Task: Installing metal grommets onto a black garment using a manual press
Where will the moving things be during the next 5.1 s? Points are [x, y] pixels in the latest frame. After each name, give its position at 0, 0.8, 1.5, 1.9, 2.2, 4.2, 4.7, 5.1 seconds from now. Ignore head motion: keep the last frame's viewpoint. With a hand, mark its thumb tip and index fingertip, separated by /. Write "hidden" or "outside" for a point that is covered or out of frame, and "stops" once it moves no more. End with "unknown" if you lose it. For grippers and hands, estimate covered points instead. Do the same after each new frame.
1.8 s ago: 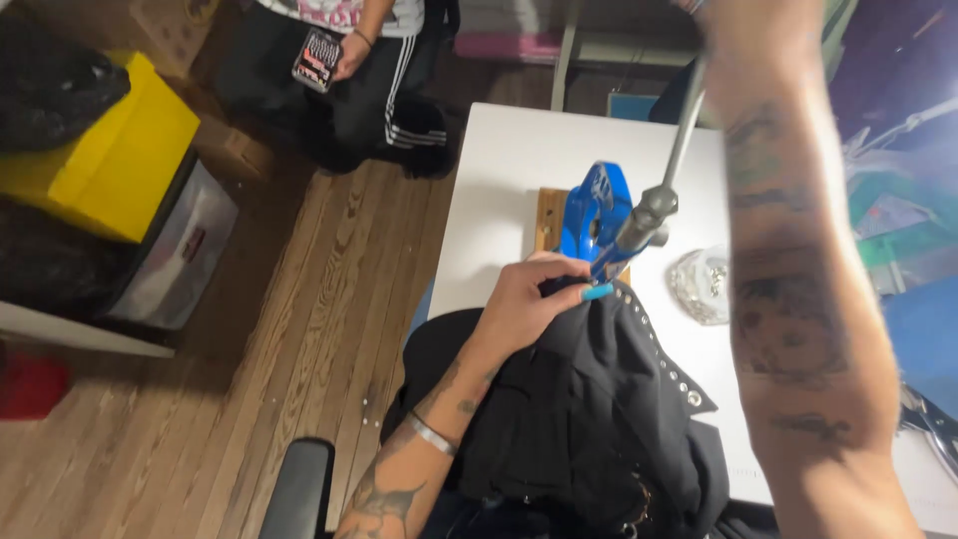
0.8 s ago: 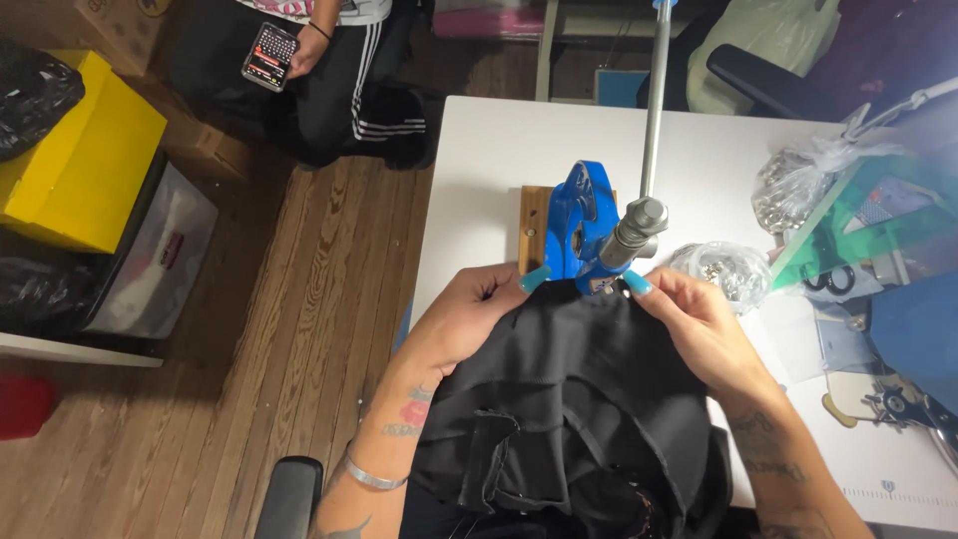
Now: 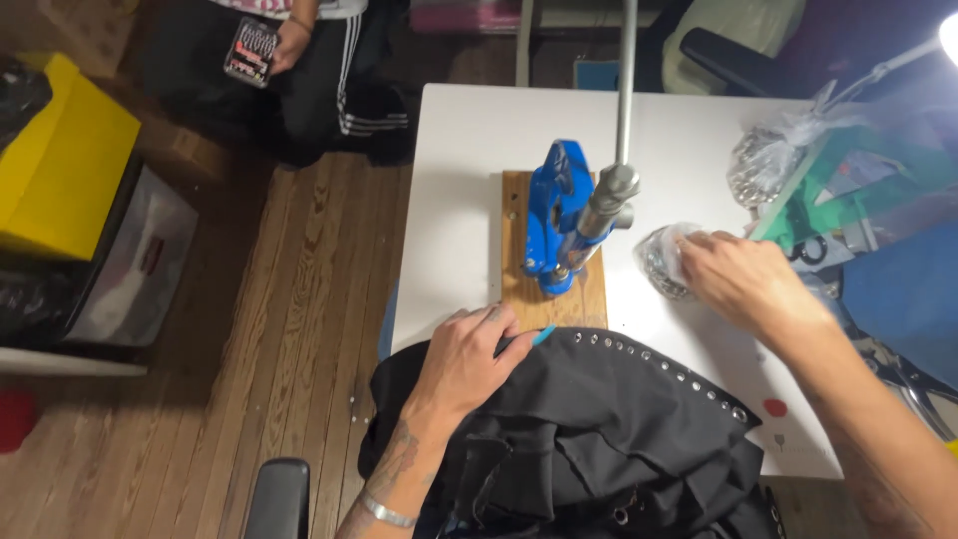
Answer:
black garment: [576, 434] [562, 436] [558, 431] [560, 440] [561, 404] [548, 405] stops
metal press lever with blue grip: [626, 67] [626, 67] [626, 67] [626, 67] [626, 67] [626, 67] [696, 71] [733, 204]
left hand: [535, 332]/[505, 342] [539, 338]/[505, 343] [526, 327]/[503, 337] [540, 344]/[533, 340] [545, 288]/[550, 285] [556, 274]/[563, 253] stops
right hand: [687, 257]/[699, 258] [589, 283]/[583, 277] [603, 335]/[617, 281] [575, 355]/[583, 324] [594, 285]/[589, 274] [671, 171]/[647, 147] outside [870, 200]/[849, 219]

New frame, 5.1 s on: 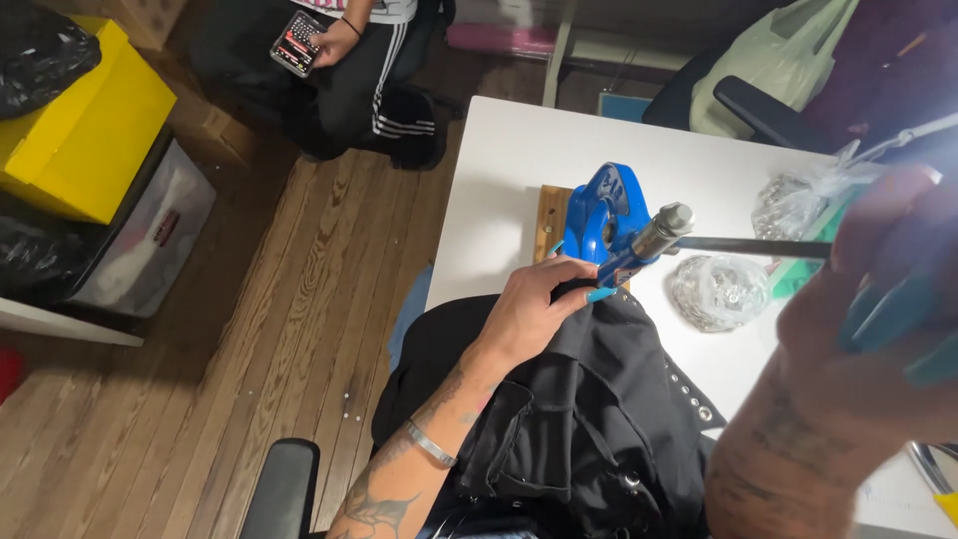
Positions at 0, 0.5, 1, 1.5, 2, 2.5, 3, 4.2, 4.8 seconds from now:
black garment: [569, 419] [566, 421] [570, 425] [576, 412] [576, 410] [586, 444] [598, 465] [590, 476] [584, 480]
metal press lever with blue grip: [793, 249] [758, 332] [685, 102] [700, 126] stops
left hand: [597, 296]/[599, 280] [591, 299]/[599, 283] [592, 299]/[600, 281] [566, 305]/[543, 287] [560, 286]/[551, 304] [598, 378]/[600, 331] [582, 366]/[569, 381] [610, 422]/[598, 418] [598, 426]/[583, 415]
right hand: [923, 260]/[905, 274] [811, 322]/[804, 298] [700, 1]/[677, 5] [634, 312]/[627, 321] [636, 306]/[636, 316] [652, 369]/[648, 368] [673, 405]/[664, 406] [651, 424]/[656, 418] [636, 482]/[648, 467]

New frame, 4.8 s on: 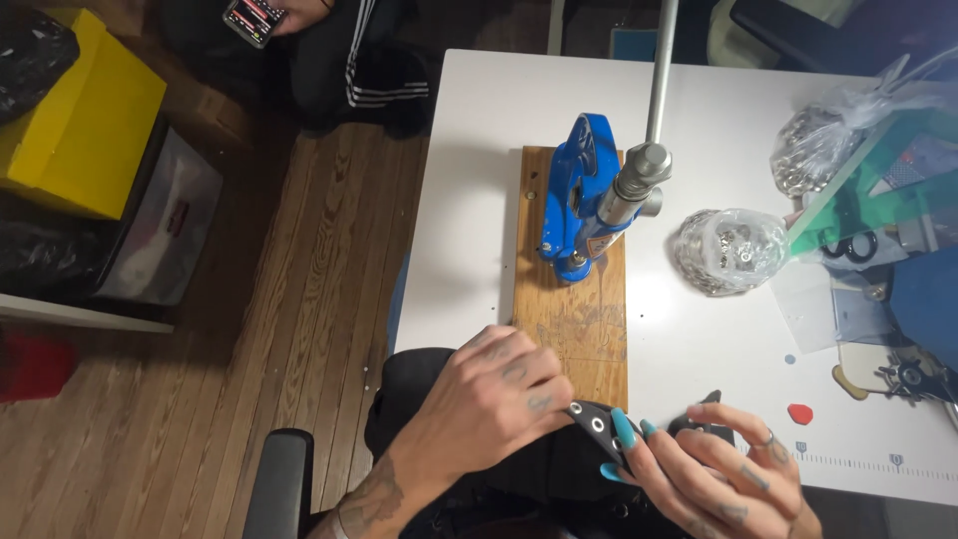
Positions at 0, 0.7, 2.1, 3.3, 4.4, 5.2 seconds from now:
black garment: [561, 464] [575, 485] [566, 473] [561, 444] [568, 429] [564, 422]
left hand: [576, 406]/[558, 396] [556, 408]/[543, 415] [578, 409]/[553, 393] [535, 370]/[515, 375] [520, 316]/[500, 327] [527, 320]/[501, 327]
right hand: [621, 464]/[632, 448] [589, 424]/[566, 399] [616, 404]/[601, 400] [645, 343]/[686, 386] [720, 257]/[737, 256] [610, 280]/[619, 264]

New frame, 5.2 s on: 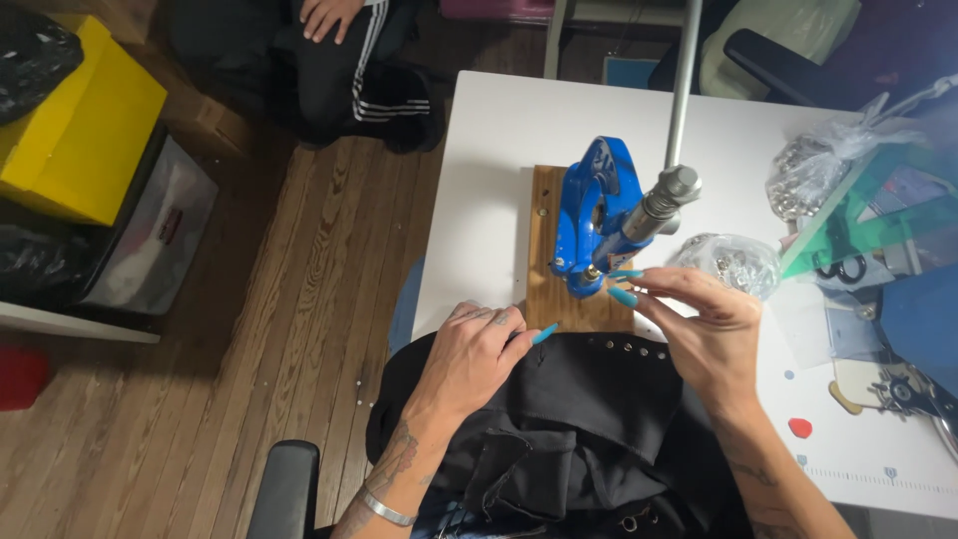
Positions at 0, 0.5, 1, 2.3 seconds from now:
black garment: [576, 434] [575, 430] [584, 444] [566, 396]
small metal grommet: [608, 281] [585, 274] hidden hidden
left hand: [540, 334]/[514, 340] [538, 330]/[516, 334] [562, 357]/[557, 342] [569, 267]/[566, 274]
right hand: [623, 295]/[632, 281] [591, 288]/[602, 255] [601, 357]/[609, 330] [623, 277]/[624, 281]

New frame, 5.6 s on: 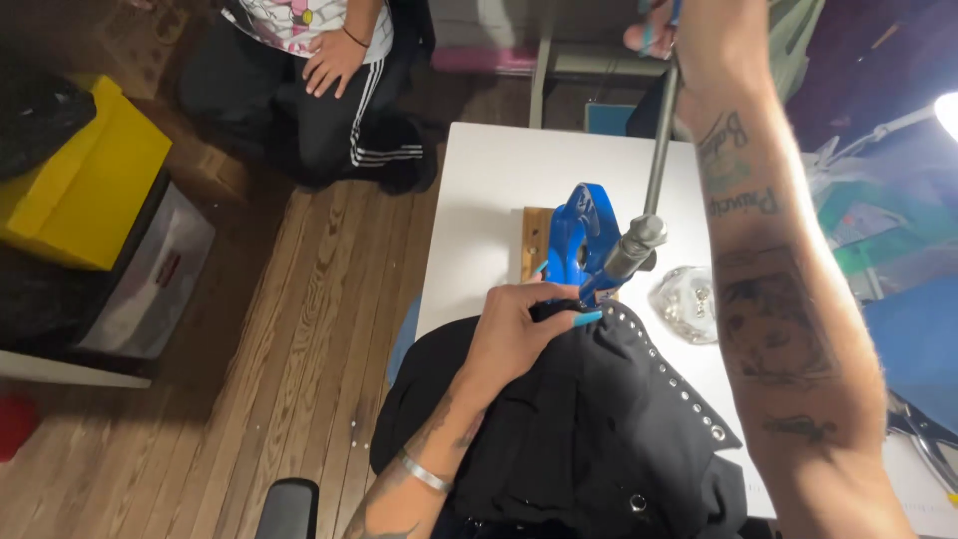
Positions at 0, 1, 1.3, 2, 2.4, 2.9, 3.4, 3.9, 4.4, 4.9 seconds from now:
black garment: [569, 427] [579, 425] [580, 458] [594, 466] [596, 468] [596, 469] [592, 467] [579, 462] [572, 460] [579, 419]
metal press lever with blue grip: [666, 108] [662, 130] stops
small metal grommet: hidden hidden hidden hidden hidden hidden [706, 287] [580, 309] hidden hidden
left hand: [580, 312]/[582, 293] [554, 327]/[543, 326] [556, 364]/[546, 363] [544, 373]/[540, 365] [550, 373]/[540, 364] [549, 377]/[539, 371] [546, 375]/[538, 370] [550, 373]/[542, 367] [548, 366]/[550, 356] [557, 294]/[557, 298]
right hand: outside [633, 305]/[638, 332] [645, 384]/[655, 397] [699, 298]/[706, 304] [685, 303]/[697, 289] [694, 297]/[700, 288] [718, 291]/[724, 283] [591, 314]/[597, 297] [625, 352]/[618, 325] [613, 294]/[609, 316]

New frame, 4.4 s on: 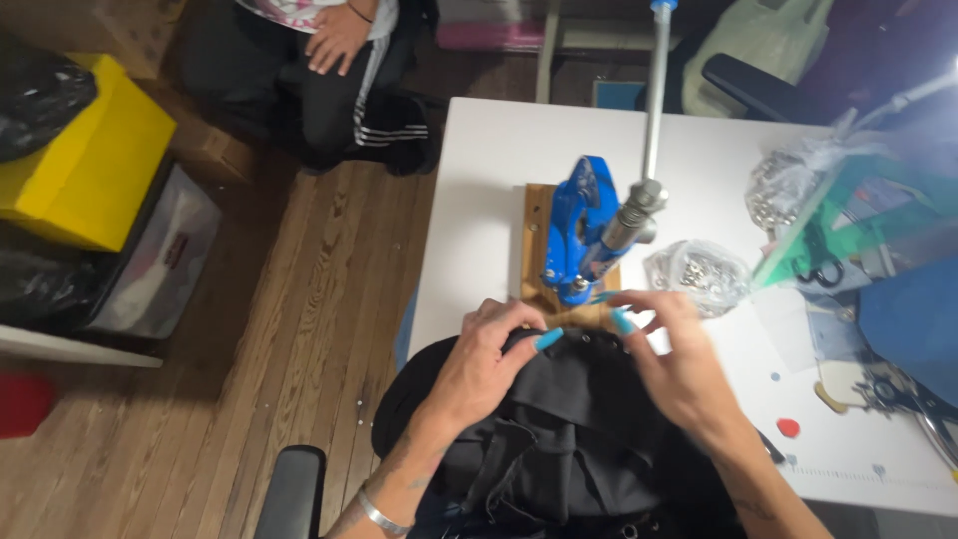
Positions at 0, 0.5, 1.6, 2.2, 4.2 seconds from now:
black garment: [569, 434] [576, 394] [572, 420] [574, 409] [580, 413]
metal press lever with blue grip: [657, 82] [657, 82] [657, 82] [657, 82] [679, 79]
left hand: [546, 341]/[548, 331] [555, 268]/[556, 272] [585, 297]/[581, 259] [581, 287]/[585, 271] [584, 293]/[588, 272]
right hand: [625, 327]/[617, 300] [613, 270]/[609, 292] [592, 272]/[591, 289] [645, 243]/[629, 239] outside

